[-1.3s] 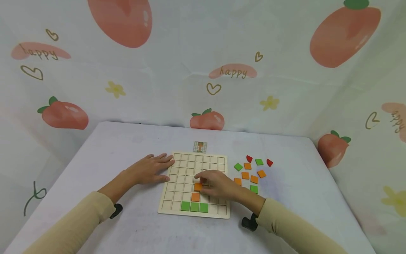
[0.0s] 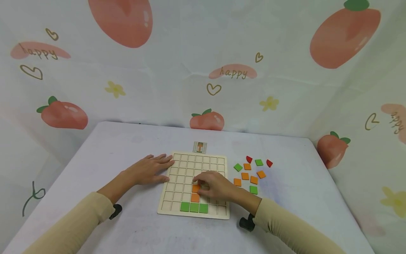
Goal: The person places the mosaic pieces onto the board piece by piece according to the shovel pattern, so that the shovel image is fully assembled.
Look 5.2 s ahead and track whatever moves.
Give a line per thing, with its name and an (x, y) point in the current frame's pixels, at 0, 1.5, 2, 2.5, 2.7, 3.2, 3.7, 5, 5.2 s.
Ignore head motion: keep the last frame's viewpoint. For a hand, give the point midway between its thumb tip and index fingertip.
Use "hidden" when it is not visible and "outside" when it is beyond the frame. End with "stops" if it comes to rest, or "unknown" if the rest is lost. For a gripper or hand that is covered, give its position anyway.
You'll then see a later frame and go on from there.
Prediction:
orange square tile: (261, 174) (261, 174) (261, 173) (256, 170) (250, 167) (230, 163) (210, 170) (197, 180) (197, 181)
right hand: (192, 188) (261, 175) (261, 174) (257, 170) (251, 167) (229, 163) (208, 171) (194, 180) (195, 181)

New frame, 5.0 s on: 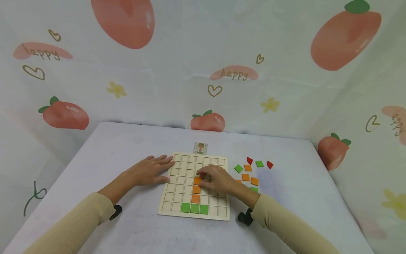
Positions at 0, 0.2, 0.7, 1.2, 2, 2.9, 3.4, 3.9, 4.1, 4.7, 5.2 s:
orange square tile: (254, 181) (254, 181) (254, 181) (255, 181) (255, 181) (246, 174) (224, 171) (206, 171) (202, 171) (198, 173) (198, 173)
right hand: (195, 181) (195, 181) (206, 178) (239, 176) (256, 182) (246, 175) (223, 172) (204, 171) (200, 172) (197, 174) (196, 173)

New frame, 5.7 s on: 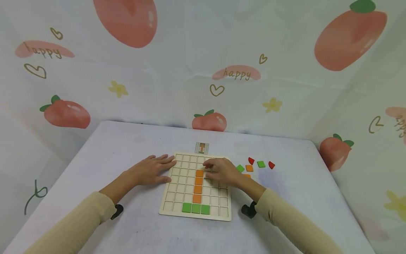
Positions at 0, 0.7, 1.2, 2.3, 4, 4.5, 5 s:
orange square tile: (240, 184) (240, 184) (240, 183) (219, 174) (208, 174) stops
right hand: (202, 172) (236, 179) (240, 184) (217, 174) (206, 174) (213, 173) (244, 174)

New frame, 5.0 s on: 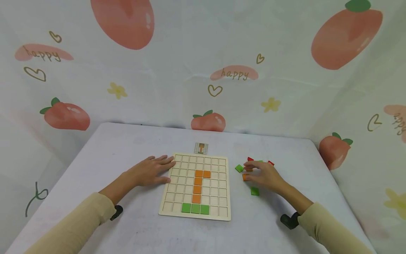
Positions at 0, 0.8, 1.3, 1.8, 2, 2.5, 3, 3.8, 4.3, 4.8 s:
orange square tile: (246, 178) (247, 177) (245, 176) (234, 168) (224, 166) (204, 167) (200, 167) stops
right hand: (243, 173) (248, 178) (246, 176) (235, 168) (225, 165) (203, 167) (199, 167) (199, 166) (200, 166) (221, 164)

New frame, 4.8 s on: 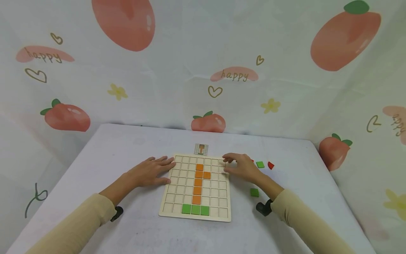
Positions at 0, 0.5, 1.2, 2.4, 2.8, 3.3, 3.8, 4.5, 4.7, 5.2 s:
orange square tile: (248, 169) (248, 169) (249, 168) (208, 168) (196, 171) (191, 174) stops
right hand: (221, 164) (245, 168) (249, 169) (207, 167) (193, 170) (188, 173) (188, 173) (206, 172) (220, 174) (247, 187)

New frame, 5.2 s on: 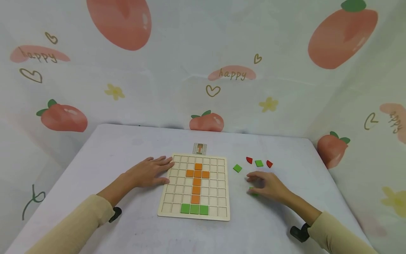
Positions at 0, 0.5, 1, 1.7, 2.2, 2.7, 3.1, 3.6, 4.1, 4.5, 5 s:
green square tile: (252, 190) (253, 190) (250, 187) (226, 167) (210, 166) (206, 166) stops
right hand: (246, 186) (254, 191) (250, 188) (225, 168) (210, 166) (204, 167) (204, 167) (204, 168) (217, 166) (232, 166) (237, 169)

